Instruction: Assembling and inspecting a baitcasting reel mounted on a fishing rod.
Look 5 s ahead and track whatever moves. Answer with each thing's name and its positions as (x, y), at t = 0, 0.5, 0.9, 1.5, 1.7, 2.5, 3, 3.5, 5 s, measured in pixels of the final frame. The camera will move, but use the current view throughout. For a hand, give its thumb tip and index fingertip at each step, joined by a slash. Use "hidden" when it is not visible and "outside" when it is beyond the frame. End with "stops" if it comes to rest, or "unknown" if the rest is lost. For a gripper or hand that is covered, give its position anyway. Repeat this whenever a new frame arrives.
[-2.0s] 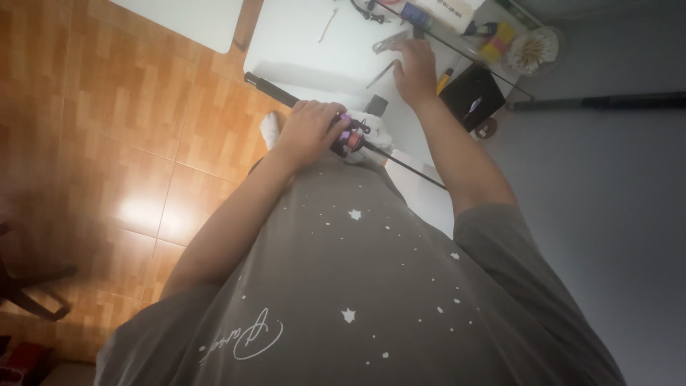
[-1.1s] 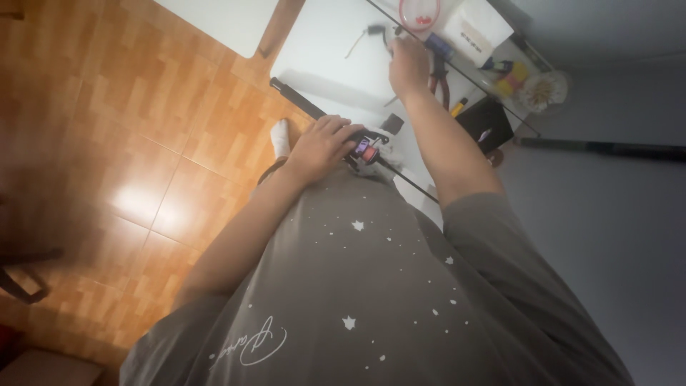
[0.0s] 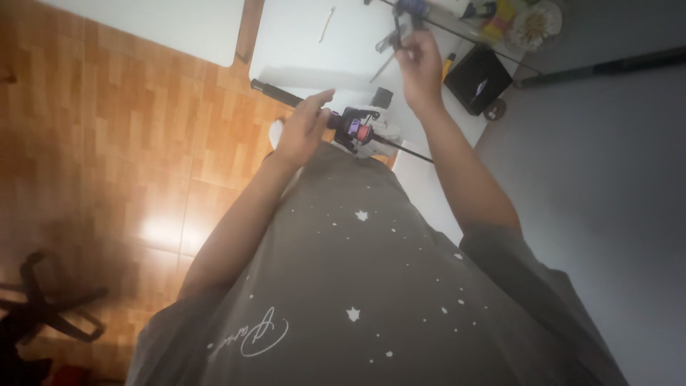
black reel crank handle: (403, 28) (408, 128) (391, 162) (367, 180) (364, 176) (362, 159) (354, 164) (356, 161) (340, 158)
left hand: (326, 112)/(330, 93) (367, 129)/(373, 117) (375, 142)/(380, 138) (364, 157)/(361, 153) (360, 165)/(357, 154) (357, 161)/(360, 149) (349, 172)/(354, 157) (355, 170)/(355, 153) (344, 167)/(348, 151)
right hand: (400, 53)/(406, 43) (400, 144)/(410, 124) (384, 172)/(388, 168) (366, 195)/(376, 183) (357, 194)/(368, 177) (425, 162)/(426, 157) (408, 131)/(408, 121) (382, 128)/(375, 128) (393, 46)/(394, 28)

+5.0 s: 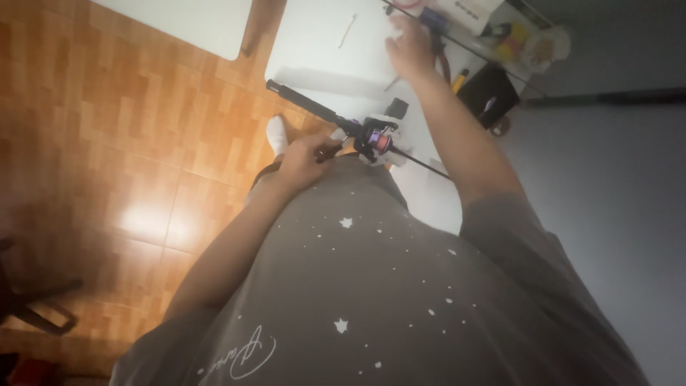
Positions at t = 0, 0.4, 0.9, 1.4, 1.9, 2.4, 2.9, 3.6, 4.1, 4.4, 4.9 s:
black reel crank handle: (328, 151) (328, 148) (330, 150) (332, 151) (332, 148) (330, 149) (325, 144) (299, 148) (282, 146) (274, 147) (377, 116)
small black screw cap: (388, 10) (386, 34) (368, 50) (373, 73) (370, 98) (370, 94) (381, 68) (406, 64) (413, 66) stops
cotton swab: (347, 31) (347, 31) (347, 31) (347, 31) (347, 31) (347, 31) (347, 31) (347, 31) (333, 35) (339, 44) (413, 104)
left hand: (332, 160)/(336, 144) (329, 158)/(336, 141) (330, 160)/(337, 143) (334, 162)/(340, 145) (337, 160)/(337, 142) (335, 156)/(337, 135) (326, 153)/(329, 134) (299, 153)/(296, 136) (285, 153)/(276, 130) (277, 156)/(264, 131) (375, 133)/(379, 101)
right hand: (390, 40)/(393, 22) (386, 34)/(389, 19) (365, 56)/(362, 47) (366, 81)/(365, 75) (366, 108)/(356, 100) (362, 105)/(352, 98) (371, 79)/(367, 70) (408, 71)/(411, 69) (344, 35)/(329, 27) (343, 41)/(342, 43) (410, 113)/(406, 96)

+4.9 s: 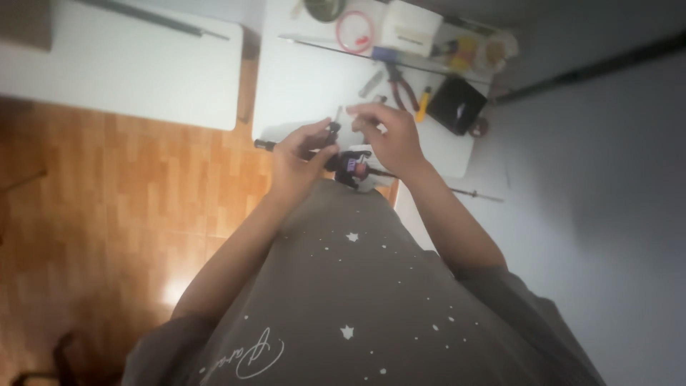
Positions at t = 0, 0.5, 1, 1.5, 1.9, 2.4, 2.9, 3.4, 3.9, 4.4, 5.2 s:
black reel crank handle: (331, 133) (391, 153) (391, 162) (389, 161) (388, 161) (387, 162) (389, 164) (388, 161) (385, 157) stops
cotton swab: (355, 114) (437, 174) (437, 189) (430, 191) (433, 191) (435, 190) (444, 183) (436, 186) (448, 177) (439, 181) (421, 187)
left hand: (334, 148)/(329, 120) (383, 165)/(389, 144) (381, 164)/(395, 153) (381, 162)/(395, 150) (384, 170)/(395, 151) (383, 170)/(392, 153) (387, 172)/(396, 154) (380, 162)/(392, 149) (376, 159)/(389, 150) (373, 154)/(384, 143) (376, 160)/(383, 147)
right hand: (359, 123)/(350, 110) (419, 160)/(414, 152) (421, 163)/(418, 159) (416, 170)/(414, 167) (414, 169)/(412, 164) (420, 173)/(417, 166) (426, 166)/(423, 159) (419, 168)/(416, 163) (438, 160)/(435, 155) (429, 161)/(424, 157) (421, 173)/(410, 166)

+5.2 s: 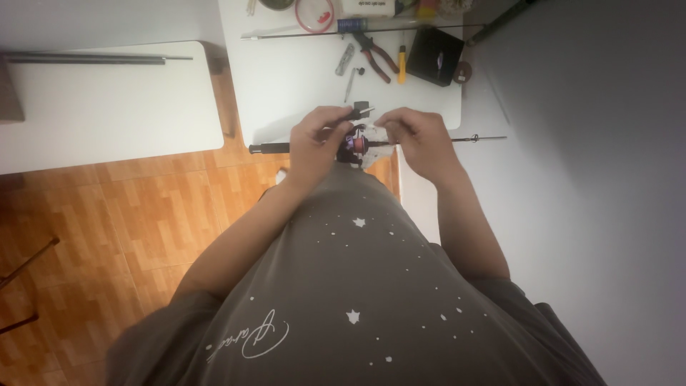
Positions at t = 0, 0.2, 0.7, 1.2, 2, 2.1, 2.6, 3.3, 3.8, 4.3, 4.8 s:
black reel crank handle: (349, 118) (350, 118) (356, 125) (355, 126) (357, 125) (357, 126) (354, 129) (348, 112) (342, 101) (340, 97) (330, 100)
cotton swab: (376, 125) (387, 108) (383, 107) (381, 110) (380, 118) (379, 119) (378, 120) (377, 109) (368, 98) (363, 94) (355, 91)
left hand: (346, 125)/(349, 109) (350, 127)/(349, 109) (357, 139)/(354, 111) (357, 138)/(355, 112) (353, 132)/(358, 120) (353, 132)/(357, 120) (355, 133)/(357, 121) (350, 119)/(351, 104) (347, 106)/(349, 91) (344, 105)/(341, 88) (334, 109)/(331, 94)
right hand: (393, 127)/(381, 122) (401, 114)/(392, 111) (395, 113)/(390, 103) (394, 114)/(386, 107) (390, 120)/(381, 115) (391, 122)/(380, 117) (391, 127)/(381, 119) (388, 113)/(380, 107) (380, 107)/(373, 97) (369, 95)/(368, 93) (357, 94)/(358, 92)

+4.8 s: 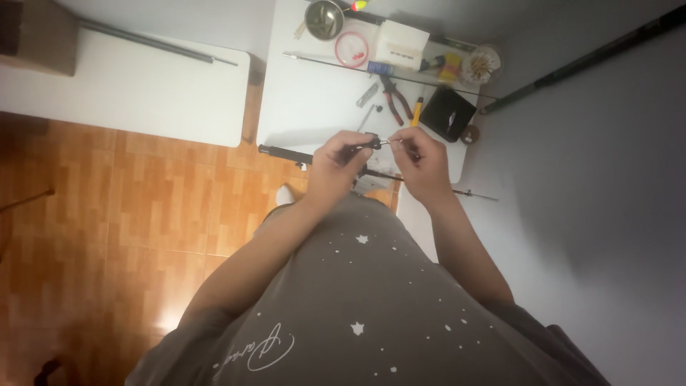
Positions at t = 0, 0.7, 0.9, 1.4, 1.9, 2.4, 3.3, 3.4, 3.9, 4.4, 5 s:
black reel crank handle: (367, 145) (364, 144) (365, 143) (373, 135) (374, 131) (374, 128) (367, 144) (367, 145) (358, 152) (361, 145) (360, 143)
cotton swab: (391, 143) (386, 149) (396, 141) (374, 147) (375, 148) (379, 143) (391, 138) (385, 144) (380, 155) (384, 149) (386, 147)
left hand: (368, 153)/(369, 140) (366, 151)/(365, 136) (366, 151)/(365, 135) (355, 156)/(360, 120) (356, 153)/(358, 118) (360, 151)/(369, 127) (363, 151)/(367, 140) (362, 150)/(366, 141) (354, 155)/(361, 148) (355, 148)/(362, 139) (353, 147)/(362, 137)
right hand: (393, 145)/(393, 144) (388, 152)/(389, 149) (398, 142)/(398, 142) (376, 151)/(380, 148) (376, 150)/(381, 148) (379, 146)/(384, 143) (393, 141)/(398, 139) (387, 149)/(390, 146) (379, 156)/(382, 153) (381, 155)/(385, 153) (388, 149)/(391, 147)

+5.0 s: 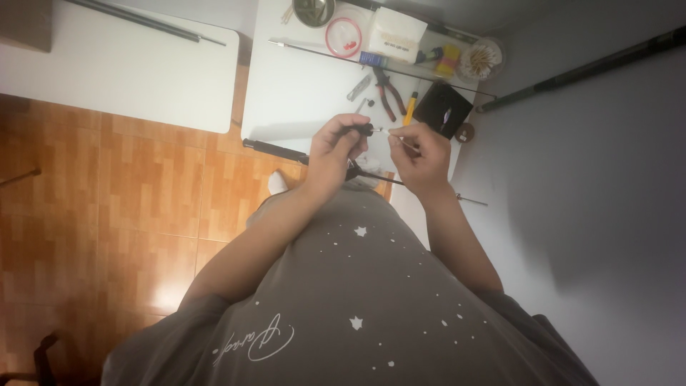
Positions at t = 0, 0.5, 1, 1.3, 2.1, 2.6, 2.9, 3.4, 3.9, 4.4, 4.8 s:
black reel crank handle: (362, 130) (362, 129) (362, 129) (363, 131) (368, 130) (369, 132) (356, 132) (312, 131) (313, 140) (317, 186) (321, 192)
cotton swab: (390, 134) (391, 132) (390, 131) (391, 133) (403, 121) (395, 131) (405, 120) (390, 91) (385, 97) (401, 149) (417, 144)
left hand: (356, 134)/(365, 123) (356, 133)/(365, 122) (355, 134)/(366, 123) (356, 135)/(367, 123) (363, 137)/(367, 124) (364, 139)/(367, 128) (349, 136)/(357, 124) (306, 138)/(319, 121) (319, 148)/(315, 131) (322, 201)/(324, 181) (326, 209)/(326, 190)
right hand: (392, 137)/(395, 135) (392, 137)/(395, 134) (389, 138)/(394, 135) (391, 136)/(397, 132) (405, 128)/(410, 128) (394, 135)/(396, 130) (411, 120)/(408, 119) (391, 90)/(394, 92) (382, 99)/(384, 92) (393, 145)/(393, 140) (409, 142)/(411, 137)

